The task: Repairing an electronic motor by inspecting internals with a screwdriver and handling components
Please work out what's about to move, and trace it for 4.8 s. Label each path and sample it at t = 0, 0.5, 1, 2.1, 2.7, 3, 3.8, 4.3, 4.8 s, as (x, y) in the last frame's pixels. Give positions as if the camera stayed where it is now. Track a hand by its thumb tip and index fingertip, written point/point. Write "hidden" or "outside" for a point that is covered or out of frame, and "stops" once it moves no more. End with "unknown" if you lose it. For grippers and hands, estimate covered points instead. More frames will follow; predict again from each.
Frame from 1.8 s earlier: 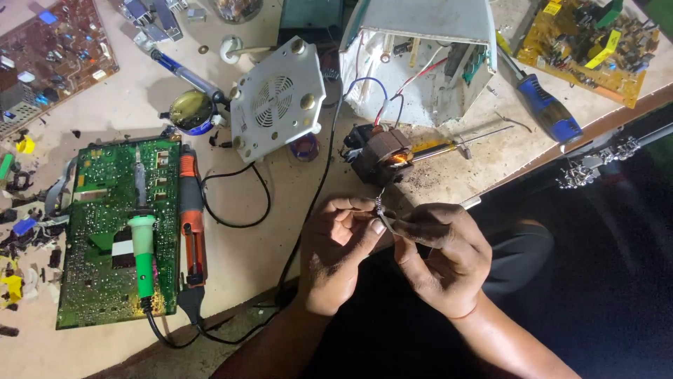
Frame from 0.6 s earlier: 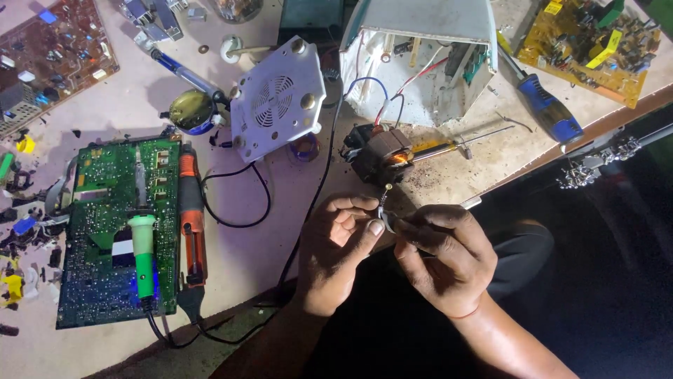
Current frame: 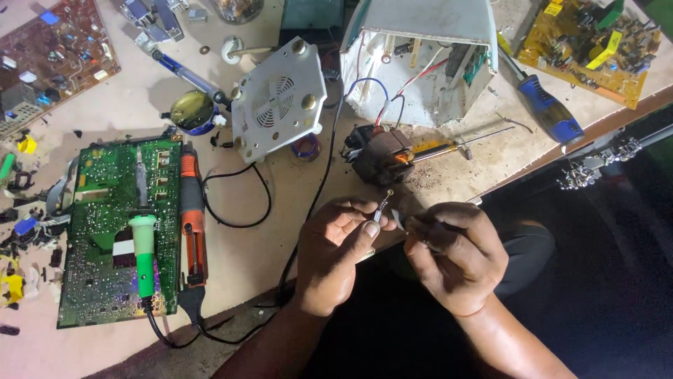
left hand: (378, 226)/(374, 214) (378, 228)/(373, 215) (372, 223)/(365, 207) (372, 213)/(376, 197) (378, 221)/(382, 205) (378, 224)/(380, 209) stops
right hand: (412, 237)/(415, 226) (403, 245)/(404, 233) (417, 224)/(420, 219) (405, 226)/(408, 224) (403, 234)/(407, 228) (402, 233)/(407, 228) (407, 224)/(413, 227) (401, 231)/(404, 227) (402, 231)/(406, 229)

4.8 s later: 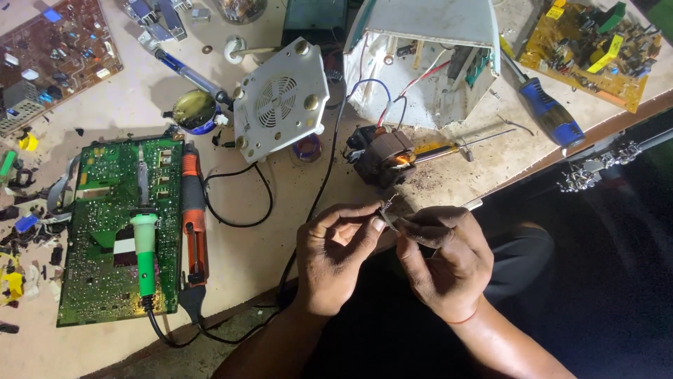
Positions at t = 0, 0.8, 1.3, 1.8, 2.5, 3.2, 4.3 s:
carbon brush with spring: (386, 205) (385, 204) (387, 201) (386, 202) (347, 185) (381, 222) (385, 226)
flat metal cutter blade: (393, 222) (395, 220) (401, 214) (395, 219) (376, 216) hidden hidden
left hand: (382, 227)/(379, 212) (381, 224)/(375, 215) (382, 228)/(373, 221) (383, 226)/(374, 219) (339, 204)/(333, 191) (369, 235)/(373, 219) (378, 241)/(381, 223)
right hand: (404, 233)/(408, 231) (404, 231)/(409, 233) (408, 225)/(412, 221) (402, 229)/(406, 230) (380, 225)/(377, 216) (387, 237)/(387, 219) (395, 237)/(397, 224)

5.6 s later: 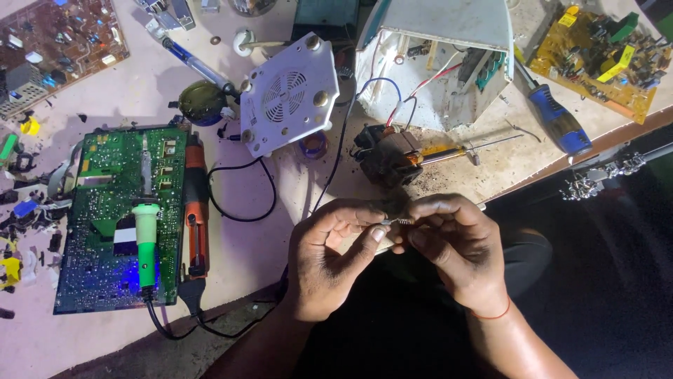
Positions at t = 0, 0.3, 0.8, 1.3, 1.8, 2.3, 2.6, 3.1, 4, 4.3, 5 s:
carbon brush with spring: (395, 221) (394, 228) (401, 224) (393, 222) (390, 223) (388, 227) (397, 224) (399, 227) (398, 229) (398, 229) (404, 202)
left hand: (382, 237)/(378, 221) (386, 239)/(388, 227) (384, 239)/(385, 224) (378, 233)/(377, 223) (389, 239)/(384, 212) (391, 236)/(385, 217) (386, 231)/(390, 219) (389, 242)/(393, 224) (389, 235)/(389, 218) (390, 238)/(391, 219) (388, 233)/(396, 224)
right hand: (412, 237)/(413, 214) (404, 244)/(412, 223) (407, 248)/(422, 204) (410, 232)/(413, 221) (405, 236)/(408, 221) (405, 238)/(405, 222) (402, 236)/(403, 222) (401, 242)/(408, 228) (411, 253)/(407, 217) (411, 245)/(407, 220) (400, 244)/(404, 226)

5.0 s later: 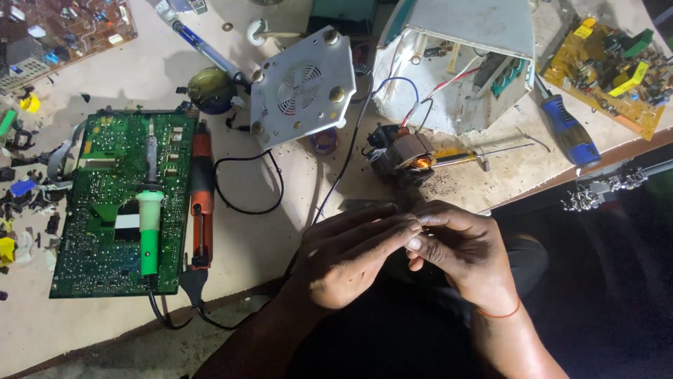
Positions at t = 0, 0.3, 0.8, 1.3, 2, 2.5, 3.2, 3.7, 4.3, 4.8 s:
carbon brush with spring: (419, 204) (421, 194) (424, 180) (424, 185) (432, 176) hidden hidden hidden hidden hidden
small electric motor: (401, 155) (401, 155) (401, 157) (402, 158) (416, 155) (420, 159) (423, 164) stops
left hand: (404, 235)/(416, 227) (379, 207)/(395, 179) (389, 196)/(379, 127) (410, 196)/(381, 116) (426, 189)/(427, 108) (425, 186)/(442, 123) (437, 200)/(431, 134) (432, 181)/(432, 150) (408, 181)/(409, 173) (442, 198)/(420, 175)
right hand: (412, 247)/(417, 229) (431, 217)/(432, 204) (442, 188)/(439, 178) (440, 193)/(433, 182) (448, 190)/(438, 187) (472, 175)/(477, 169) (479, 181)/(481, 172) (460, 204)/(463, 190) (420, 261)/(426, 250) (479, 184)/(488, 177)

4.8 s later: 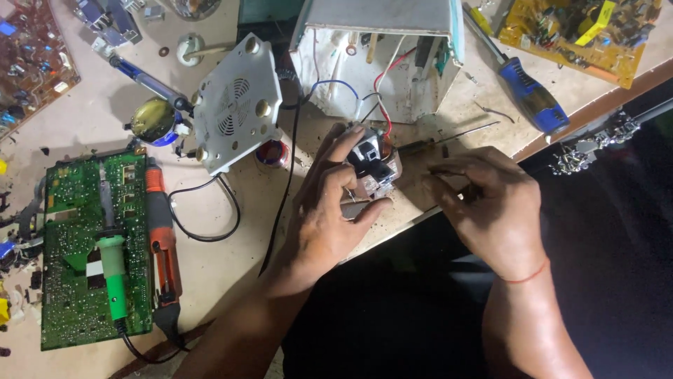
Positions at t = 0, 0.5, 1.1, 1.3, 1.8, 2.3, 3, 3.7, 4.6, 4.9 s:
small electric motor: (372, 163) (358, 157) (337, 127) (330, 123) (320, 115) (324, 124) (336, 141) (352, 144) stops
amber-handled screwdriver: (434, 142) (434, 142) (434, 142) (434, 142) (419, 150) (426, 154) (455, 154) (441, 171) stops
left hand: (392, 201)/(355, 185) (385, 186)/(345, 185) (358, 163)/(324, 157) (354, 164)/(312, 149) (346, 154)/(302, 144) (347, 156)/(311, 143) (349, 165)/(321, 162) (349, 163)/(334, 163) (360, 166)/(341, 147) (362, 169)/(335, 154)
right hand: (429, 180)/(435, 172) (411, 177)/(417, 155) (437, 159)/(452, 131) (441, 153)/(453, 127) (439, 153)/(421, 133) (433, 157)/(427, 147) (440, 166)/(461, 149) (409, 172)/(426, 157) (408, 185)/(430, 165) (403, 176)/(421, 160)

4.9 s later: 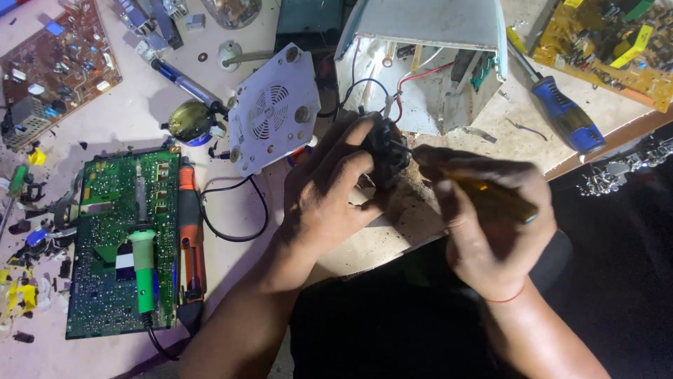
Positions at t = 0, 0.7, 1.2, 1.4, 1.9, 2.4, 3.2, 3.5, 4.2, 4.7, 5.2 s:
small electric motor: (384, 152) (384, 155) (361, 136) (359, 139) (364, 138) (350, 135) (344, 137) (343, 135) (345, 137) stops
amber-handled screwdriver: (475, 184) (467, 180) (571, 164) (578, 165) (566, 169) (505, 192) (488, 162) (488, 171) (441, 219) (439, 219) (584, 117)
left hand: (394, 178)/(372, 162) (392, 178)/(377, 156) (381, 178)/(329, 137) (368, 166)/(321, 122) (320, 134)/(345, 115) (302, 138)/(341, 109) (292, 142)/(343, 112) (289, 139)/(333, 112) (301, 134)/(341, 111) (296, 136)/(332, 116) (305, 136)/(332, 109)
right hand: (443, 186)/(462, 171) (440, 185)/(457, 163) (568, 173)/(605, 154) (573, 173)/(604, 150) (559, 176)/(575, 162) (492, 199)/(521, 185) (479, 174)/(496, 156) (478, 183)/(498, 166) (428, 218)/(431, 199) (434, 224)/(436, 204) (555, 96)/(603, 83)

